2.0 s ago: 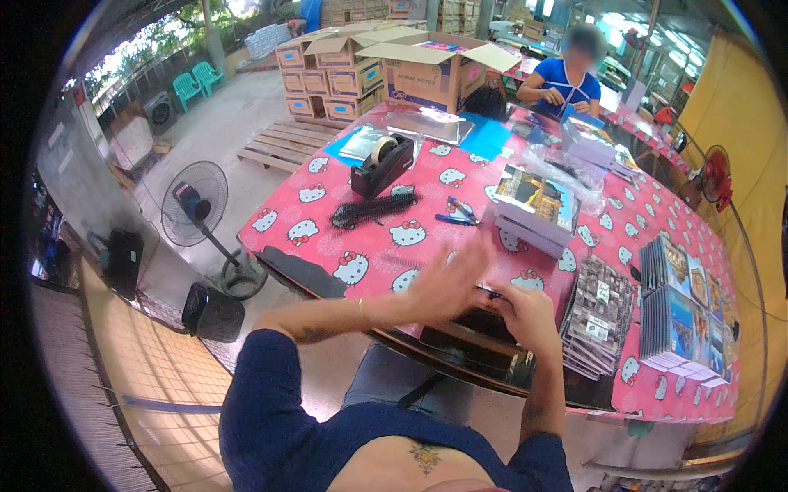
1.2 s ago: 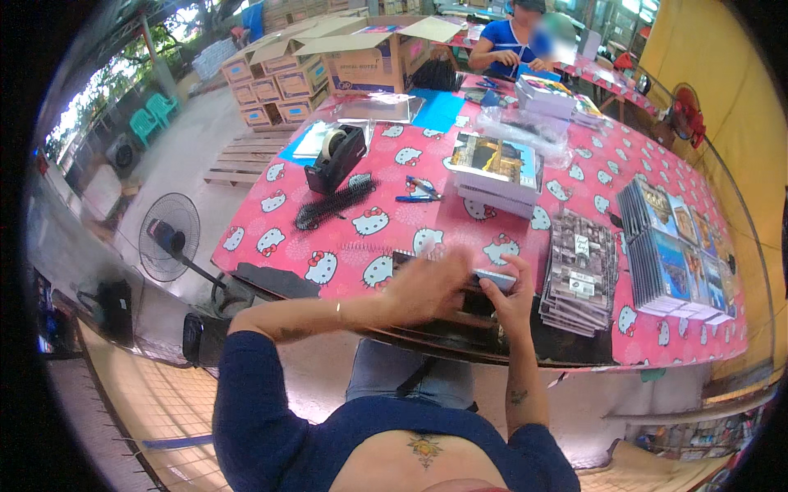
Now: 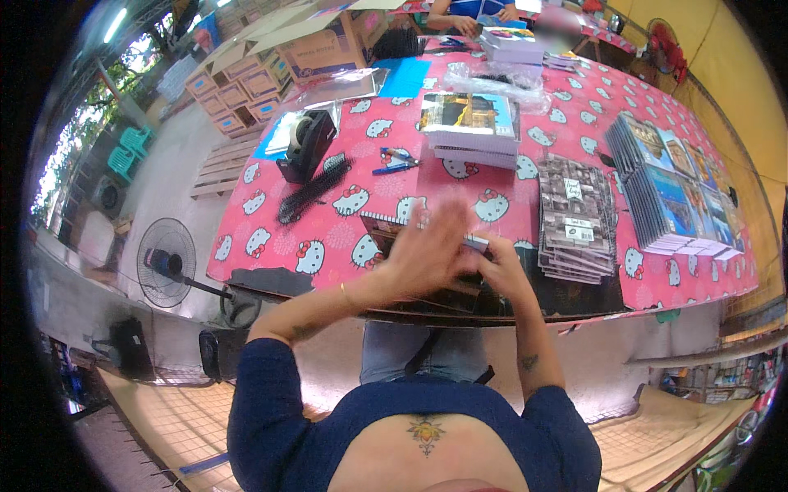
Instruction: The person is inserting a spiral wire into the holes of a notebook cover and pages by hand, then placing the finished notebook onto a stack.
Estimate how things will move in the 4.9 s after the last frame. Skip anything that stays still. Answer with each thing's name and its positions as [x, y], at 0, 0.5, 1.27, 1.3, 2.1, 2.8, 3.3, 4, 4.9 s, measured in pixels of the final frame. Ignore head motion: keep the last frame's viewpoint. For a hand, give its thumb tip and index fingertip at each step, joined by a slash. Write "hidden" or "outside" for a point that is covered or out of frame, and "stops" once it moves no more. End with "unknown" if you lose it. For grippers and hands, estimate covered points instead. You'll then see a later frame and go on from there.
notebook with yellow photo front and grey patterned back: [426, 239] [423, 237] [573, 189] [573, 179] [579, 212] stops
notebook with yellow photo front and grey patterned back: [468, 114] [468, 114] [468, 114] [468, 114] [475, 137] [451, 240] [469, 234] stops
black spiral wire: hidden hidden hidden hidden hidden hidden hidden [351, 243] [351, 219]
left hand: [467, 277]/[465, 223] [473, 247]/[472, 217] [549, 225]/[559, 193] [542, 201]/[550, 173] [446, 167]/[466, 150] [415, 240]/[437, 210] [355, 199]/[348, 188] [383, 234]/[381, 220] [407, 226]/[398, 197]
right hand: [463, 253]/[459, 237] [487, 245]/[482, 234] [500, 278]/[543, 226] [527, 260]/[561, 217] [543, 185]/[526, 172] [466, 264]/[484, 230] [487, 249]/[505, 220] [403, 225]/[406, 217] [422, 227]/[420, 221]

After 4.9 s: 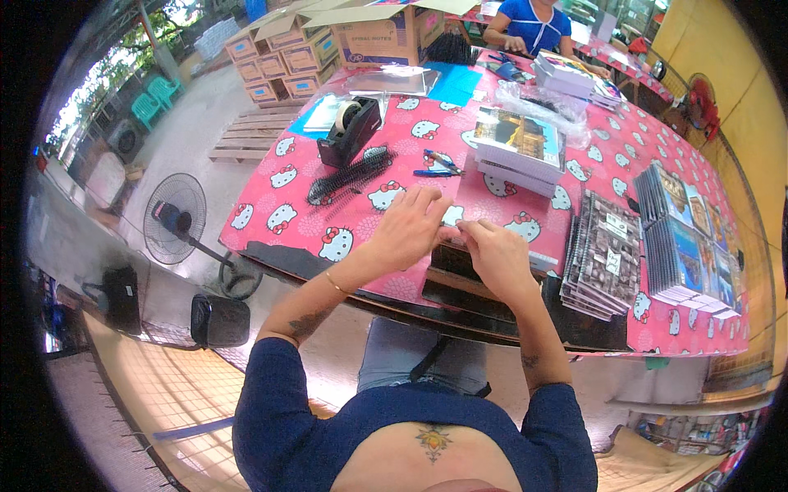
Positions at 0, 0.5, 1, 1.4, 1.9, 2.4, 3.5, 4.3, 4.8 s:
notebook with yellow photo front and grey patterned back: [496, 252] [497, 253] [503, 253] [508, 261] [497, 258] [493, 258] [476, 251] [467, 245] [464, 242]
black spiral wire: [396, 214] [398, 222] [402, 211] [427, 221] [433, 232] [443, 231] [447, 231] [467, 233] [468, 230]
left hand: [451, 234]/[448, 203] [446, 239]/[441, 223] [461, 263]/[447, 211] [468, 280]/[459, 228] [474, 291]/[470, 238] [478, 298]/[477, 250] [486, 281]/[487, 229] [502, 284]/[507, 227] [507, 291]/[509, 233]
right hand: [466, 237]/[465, 230] [464, 240]/[461, 232] [470, 241]/[466, 228] [484, 253]/[478, 236] [493, 258]/[490, 241] [485, 261]/[491, 227] [497, 261]/[502, 255] [496, 267]/[494, 250] [495, 266]/[496, 255]

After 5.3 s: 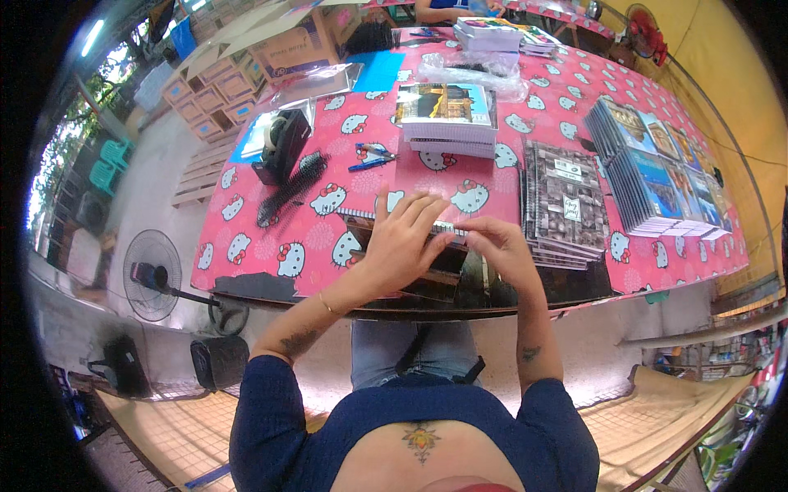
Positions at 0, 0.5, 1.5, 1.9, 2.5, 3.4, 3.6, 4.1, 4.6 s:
notebook with yellow photo front and grey patterned back: [405, 230] [400, 232] [563, 197] stops
notebook with yellow photo cover: [446, 105] [446, 105] [463, 184] [466, 205] [431, 227] [429, 232] [429, 231] stops
black spiral wire: hidden hidden hidden hidden hidden [323, 255] [317, 233] [332, 225] [345, 216]
left hand: [450, 239]/[444, 210] [437, 239]/[437, 227] [425, 189]/[450, 171] [406, 206]/[410, 170] [349, 213]/[350, 200] [357, 233]/[356, 223] [357, 228]/[355, 216] [392, 236]/[373, 194] [399, 250]/[376, 207]
right hand: [462, 239]/[457, 224] [459, 233]/[466, 225] [517, 190]/[498, 183] [497, 234]/[500, 212] [450, 243]/[471, 208] [378, 222]/[381, 216] [379, 224]/[382, 217] [396, 222]/[394, 215] [425, 229]/[412, 210]

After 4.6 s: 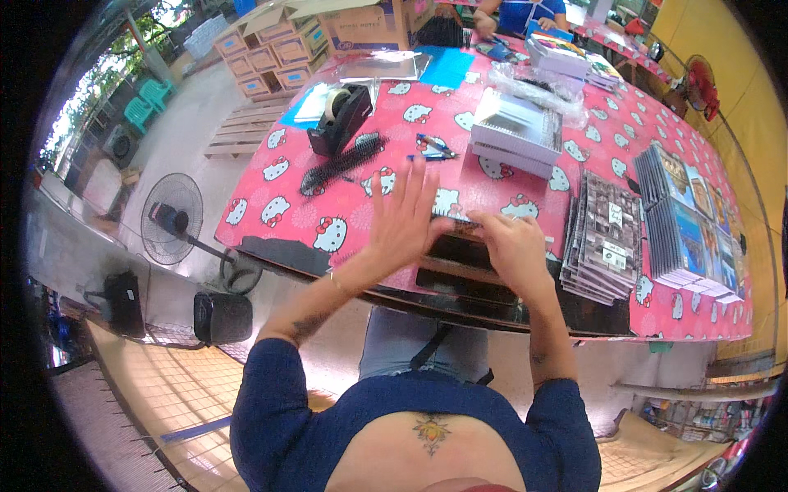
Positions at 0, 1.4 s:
black spiral wire: [400, 203] [429, 213]
left hand: [447, 248]/[434, 201] [482, 267]/[482, 213]
right hand: [480, 233]/[472, 212] [512, 243]/[522, 229]

